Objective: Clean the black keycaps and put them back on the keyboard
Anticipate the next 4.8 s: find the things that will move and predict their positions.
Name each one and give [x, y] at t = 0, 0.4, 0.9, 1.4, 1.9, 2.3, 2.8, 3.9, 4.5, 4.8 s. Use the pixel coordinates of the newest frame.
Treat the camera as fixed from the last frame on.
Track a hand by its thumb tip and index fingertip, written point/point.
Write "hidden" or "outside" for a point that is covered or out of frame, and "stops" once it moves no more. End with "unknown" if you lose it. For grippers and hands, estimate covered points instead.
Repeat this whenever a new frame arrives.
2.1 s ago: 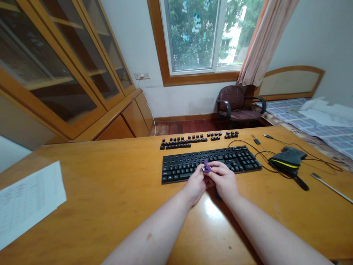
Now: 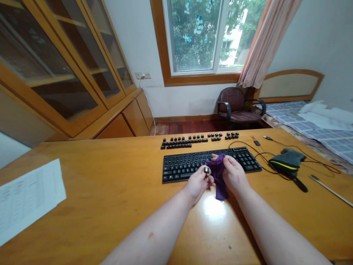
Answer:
purple cleaning cloth: [218, 177] [221, 188] [221, 190] [226, 181] [223, 177] hidden hidden hidden hidden hidden
black keycap: [207, 170] [208, 172] [209, 172] [215, 157] [204, 158] stops
left hand: [208, 170]/[208, 173] [208, 169]/[210, 175] [208, 169]/[210, 172] [209, 171]/[211, 176] [209, 177]/[211, 171] [208, 176]/[206, 163] stops
right hand: [223, 159]/[218, 160] [217, 170]/[215, 168] [210, 174]/[208, 169] [217, 159]/[215, 155] [207, 160]/[202, 156] [206, 160]/[202, 158] [207, 160]/[202, 158] stops

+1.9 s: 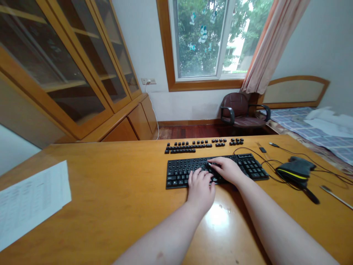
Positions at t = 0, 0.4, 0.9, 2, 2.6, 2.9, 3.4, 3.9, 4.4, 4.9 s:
purple cleaning cloth: [229, 185] hidden hidden hidden hidden hidden hidden [223, 158] [222, 157] [220, 175]
left hand: [214, 183]/[217, 178] [213, 183]/[211, 169] [213, 183]/[208, 169] [212, 183]/[208, 169] [212, 183]/[208, 169] [212, 184]/[208, 170] [212, 183]/[208, 170] [209, 181]/[212, 174] [208, 180]/[212, 173] [211, 174]/[214, 178]
right hand: [212, 165]/[207, 162] [211, 166]/[206, 163] [211, 166]/[207, 164] [211, 166]/[207, 164] [209, 165]/[207, 165] [209, 166]/[207, 166] [212, 160]/[209, 160] [195, 149]/[194, 148] [194, 151]/[193, 149] [214, 173]/[211, 168]

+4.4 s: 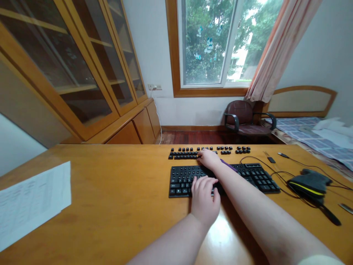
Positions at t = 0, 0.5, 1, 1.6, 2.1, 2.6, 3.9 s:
purple cleaning cloth: [228, 166] [228, 186] [234, 177] [227, 182] [219, 187] [216, 190] [221, 198]
black keycap: [199, 156] hidden hidden [218, 183] hidden hidden hidden
left hand: [214, 190]/[219, 182] [217, 183]/[221, 188] [216, 182]/[219, 187] [217, 182]/[216, 186] stops
right hand: [199, 158]/[198, 155] [221, 183]/[217, 177] [221, 190]/[216, 184] [233, 178]/[229, 172] [226, 187]/[220, 178] [219, 189]/[215, 182] [218, 190]/[215, 182]

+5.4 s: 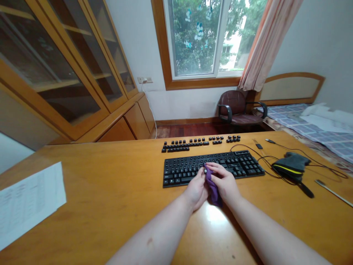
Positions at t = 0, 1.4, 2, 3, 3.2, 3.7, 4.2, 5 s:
purple cleaning cloth: [212, 185] [215, 184] [214, 192] [219, 187] stops
black keycap: [205, 171] [207, 174] [206, 174] [202, 162] stops
left hand: [210, 172]/[210, 167] [208, 172]/[207, 178] [208, 172]/[209, 174] [194, 168]/[196, 174] stops
right hand: [208, 175]/[207, 168] [220, 168]/[217, 168] [209, 177]/[207, 173] [204, 163]/[200, 161] [203, 165]/[200, 164] [204, 165]/[201, 166] [204, 165]/[201, 166] [205, 162]/[203, 162]

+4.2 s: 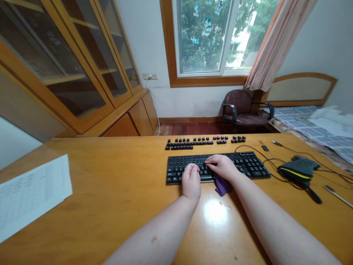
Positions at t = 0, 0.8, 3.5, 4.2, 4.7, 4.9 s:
purple cleaning cloth: [222, 186] [222, 185] [211, 173] [217, 176] [215, 175] [214, 175]
black keycap: [191, 147] [191, 147] [197, 146] [209, 169] stops
left hand: [196, 166]/[197, 172] [197, 166]/[198, 172] [202, 168]/[205, 173] [206, 168]/[206, 176] [206, 167]/[206, 171] [207, 167]/[207, 171]
right hand: [208, 164]/[204, 165] [209, 161]/[206, 161] [198, 149]/[197, 147] [210, 173]/[209, 169] unknown

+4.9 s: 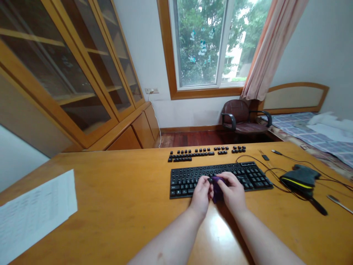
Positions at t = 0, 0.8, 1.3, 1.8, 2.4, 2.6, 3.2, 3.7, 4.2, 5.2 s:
purple cleaning cloth: [217, 187] [217, 193] [212, 194] [213, 195] [216, 194] [213, 195] [214, 198] [219, 190] [215, 187] [214, 189]
left hand: [209, 180]/[210, 183] [207, 181]/[207, 181] [208, 179]/[208, 181] [210, 180]/[211, 182] [212, 182]/[215, 180] [210, 180]/[215, 180] [210, 185]/[214, 189] [212, 186]/[208, 193] [211, 183]/[217, 189] [212, 181]/[215, 181]
right hand: [218, 180]/[217, 178] [220, 178]/[226, 184] [210, 186]/[210, 179] [212, 184]/[211, 184] [214, 180]/[214, 180] [212, 185]/[209, 180] [212, 185]/[208, 189] [215, 184]/[214, 184] [214, 186]/[212, 186] [213, 185]/[211, 184]

